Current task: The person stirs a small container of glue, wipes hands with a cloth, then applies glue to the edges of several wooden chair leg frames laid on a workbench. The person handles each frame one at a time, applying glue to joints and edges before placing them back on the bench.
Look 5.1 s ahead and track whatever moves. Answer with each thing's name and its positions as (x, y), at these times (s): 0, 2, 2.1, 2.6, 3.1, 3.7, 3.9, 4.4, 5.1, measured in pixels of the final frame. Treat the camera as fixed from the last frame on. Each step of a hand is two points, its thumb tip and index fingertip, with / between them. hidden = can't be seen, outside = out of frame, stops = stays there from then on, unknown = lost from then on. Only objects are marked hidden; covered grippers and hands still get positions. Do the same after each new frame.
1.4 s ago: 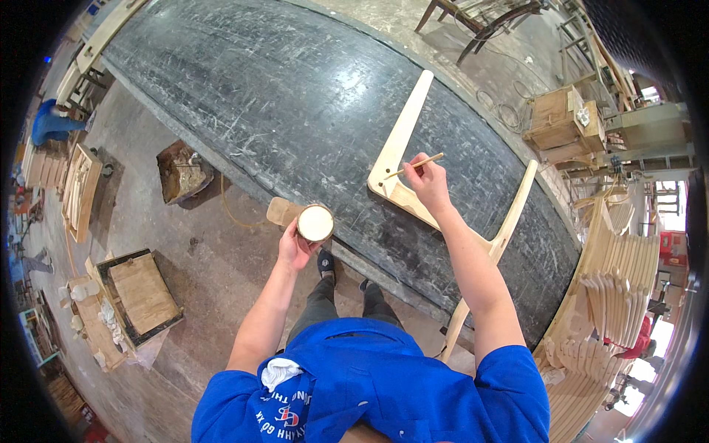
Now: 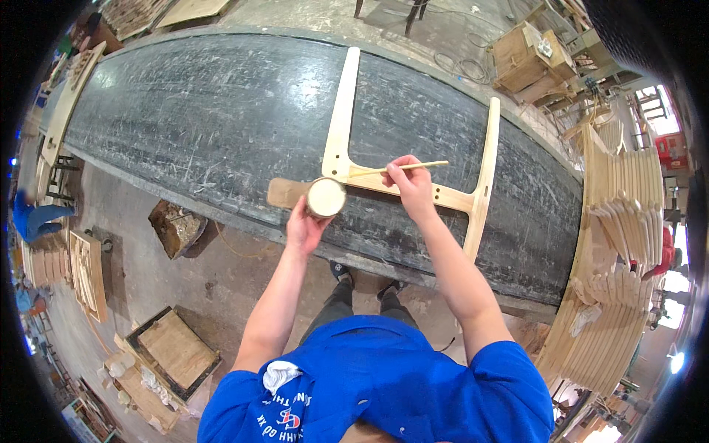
small glue cup with flat handle: (325, 197) (376, 226) (379, 227) (407, 219) (463, 228) (479, 200) (462, 202) (430, 238) (436, 254)
thin wooden glue stick: (399, 168) (464, 180) (463, 179) (484, 190) (526, 225) (525, 207) (530, 192) (502, 186) (498, 183)
left hand: (303, 196)/(320, 188) (357, 226)/(371, 217) (360, 227)/(374, 218) (387, 221)/(399, 212) (447, 231)/(460, 223) (460, 201)/(470, 195) (447, 202)/(457, 196) (416, 240)/(425, 230) (421, 255)/(430, 246)
right hand: (393, 162)/(393, 167) (457, 181)/(461, 181) (454, 181)/(459, 180) (476, 196)/(477, 194) (531, 220)/(526, 219) (530, 200)/(526, 208) (531, 187)/(529, 192) (496, 187)/(501, 188) (497, 185)/(501, 182)

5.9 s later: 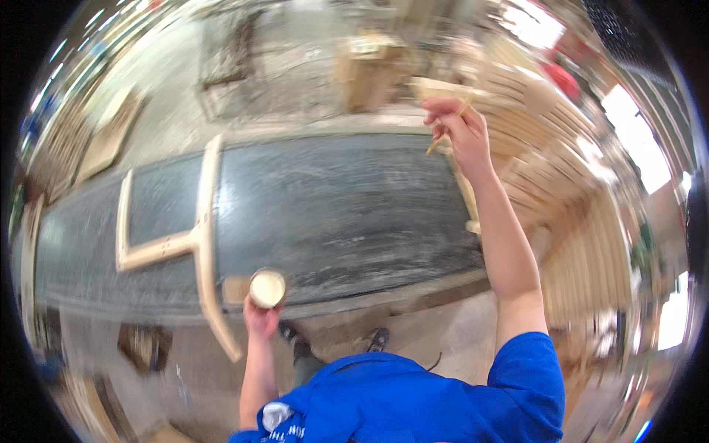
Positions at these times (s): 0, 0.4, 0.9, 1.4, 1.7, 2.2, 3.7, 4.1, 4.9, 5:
small glue cup with flat handle: (266, 289) (355, 271) (324, 269) (222, 308) (192, 346) (268, 280) (268, 224) (250, 258) (260, 261) (264, 257)
thin wooden glue stick: (448, 127) hidden hidden hidden hidden (351, 184) (304, 179) (286, 193) (289, 198) (291, 190)
h-shaped wooden chair side frame: hidden (632, 217) (629, 215) (470, 186) (346, 207) (343, 224) stops
left hand: (248, 292)/(262, 277) (342, 271)/(357, 260) (304, 277)/(316, 262) (209, 320)/(216, 304) (185, 355)/(188, 339) (252, 291)/(262, 275) (254, 232)/(263, 222) (240, 267)/(247, 256) (246, 270)/(254, 258) (251, 266)/(259, 254)
right hand: (445, 115)/(429, 111) (628, 220)/(640, 217) (625, 240)/(634, 251) (493, 213)/(518, 186) (357, 226)/(373, 197) (355, 180)/(356, 182) (309, 169)/(312, 173) (283, 192)/(289, 191) (289, 196)/(288, 196) (292, 187)/(295, 187)

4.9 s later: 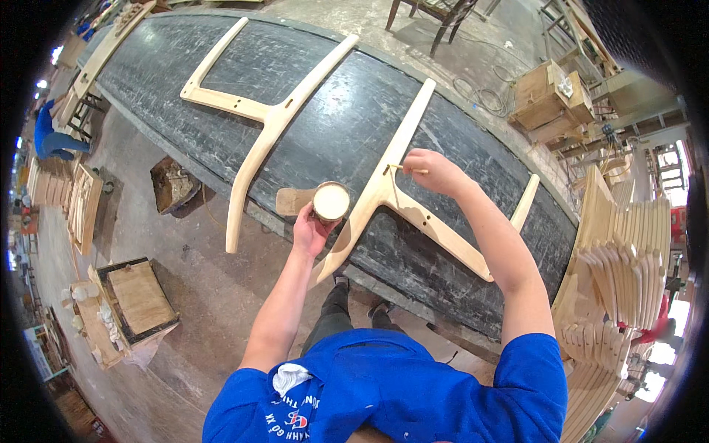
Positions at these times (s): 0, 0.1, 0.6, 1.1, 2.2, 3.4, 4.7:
small glue cup with flat handle: (330, 202) (338, 201) (404, 213) (416, 213) (374, 234) (452, 249) (430, 262)
thin wooden glue stick: (409, 169) (417, 163) (457, 209) (460, 229) (450, 211) (507, 258) (505, 270)
left hand: (310, 202)/(326, 194) (318, 201)/(334, 194) (382, 206)/(396, 202) (395, 210)/(409, 205) (356, 233)/(369, 226) (438, 244)/(448, 239) (416, 260)/(426, 253)
right hand: (410, 168)/(409, 166) (420, 162)/(421, 164) (459, 202)/(458, 208) (472, 225)/(468, 229) (446, 210)/(451, 212) (518, 255)/(513, 257) (504, 269)/(507, 269)

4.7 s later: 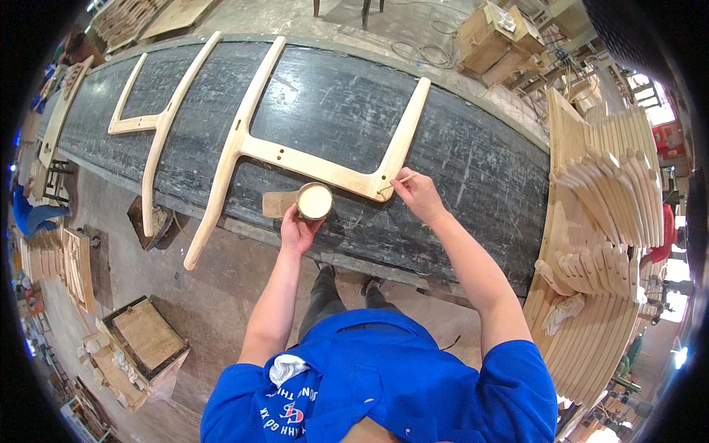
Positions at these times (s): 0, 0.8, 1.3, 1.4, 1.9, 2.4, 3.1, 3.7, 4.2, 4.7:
small glue cup with flat handle: (314, 202) (316, 197) (313, 193) (314, 192) (339, 182) (376, 223) (384, 232) (402, 246) (387, 289) (469, 269)
thin wooden glue stick: (397, 184) (396, 170) (408, 178) (416, 173) hidden hidden hidden (624, 278) (566, 338) (567, 288)
h-shaped wooden chair side frame: hidden hidden hidden hidden (659, 191) (659, 174) (656, 181) (660, 167) (542, 193) (497, 215)
left hand: (294, 203)/(308, 194) (298, 196)/(312, 187) (295, 191)/(310, 183) (299, 189)/(314, 181) (326, 180)/(342, 173) (360, 223)/(376, 209) (374, 229)/(390, 215) (383, 249)/(400, 237) (373, 291)/(388, 280) (451, 270)/(466, 262)
right hand: (393, 181)/(400, 182) (396, 170)/(400, 168) (411, 182)/(408, 182) (421, 176)/(420, 175) (623, 186)/(618, 182) (666, 180)/(658, 174) (668, 191)/(662, 188) (646, 272)/(643, 261) (583, 328)/(578, 304) (560, 292)/(557, 289)

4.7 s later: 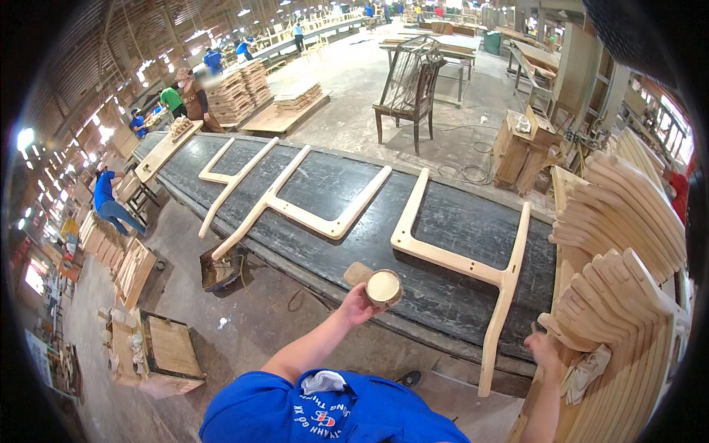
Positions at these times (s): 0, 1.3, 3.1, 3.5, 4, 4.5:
small glue cup with flat handle: (382, 288) (371, 263) (340, 269) (343, 271) (378, 253) (418, 258)
thin wooden glue stick: (535, 333) (402, 244) (397, 220) (395, 228) (414, 232) (459, 262)
left hand: (362, 283)/(379, 281) (355, 256)/(368, 257) (326, 266)/(338, 263) (329, 268)/(341, 265) (363, 249)/(373, 248) (404, 252)/(415, 253)
right hand: (525, 339)/(522, 338) (402, 238)/(401, 243) (393, 219)/(398, 221) (396, 229)/(393, 229) (411, 228)/(413, 232) (465, 259)/(464, 258)

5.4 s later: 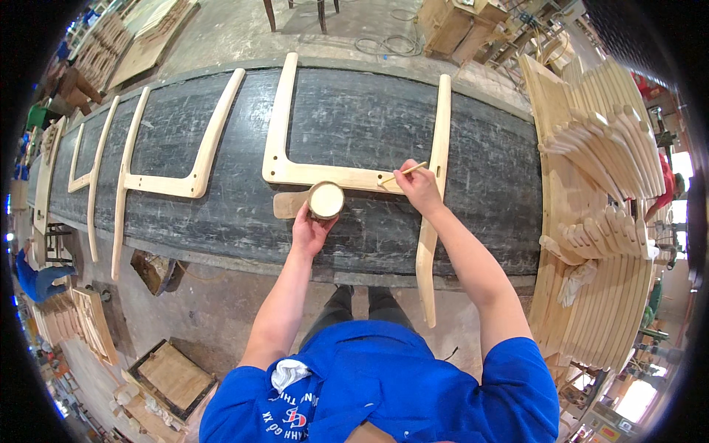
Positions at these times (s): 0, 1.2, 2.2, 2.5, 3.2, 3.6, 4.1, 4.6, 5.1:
small glue cup with flat handle: (325, 200) (331, 201) (410, 194) (431, 180) (384, 219) (379, 227) (380, 234) (409, 249) (487, 281)
thin wooden glue stick: (403, 174) (417, 165) (472, 192) (476, 186) (459, 161) (445, 162) (460, 167) (563, 185) hidden
left hand: (305, 201)/(319, 193) (312, 203)/(325, 193) (393, 196)/(404, 188) (412, 181)/(423, 173) (365, 221)/(376, 210) (361, 228)/(373, 217) (361, 235)/(372, 224) (396, 252)/(408, 239) (484, 277)/(495, 265)
right hand: (394, 171)/(403, 175) (414, 163)/(415, 165) (481, 187)/(477, 187) (483, 179)/(481, 186) (452, 160)/(458, 161) (440, 160)/(448, 162) (460, 166)/(459, 165) (576, 177)/(573, 175) (653, 286)/(662, 288)

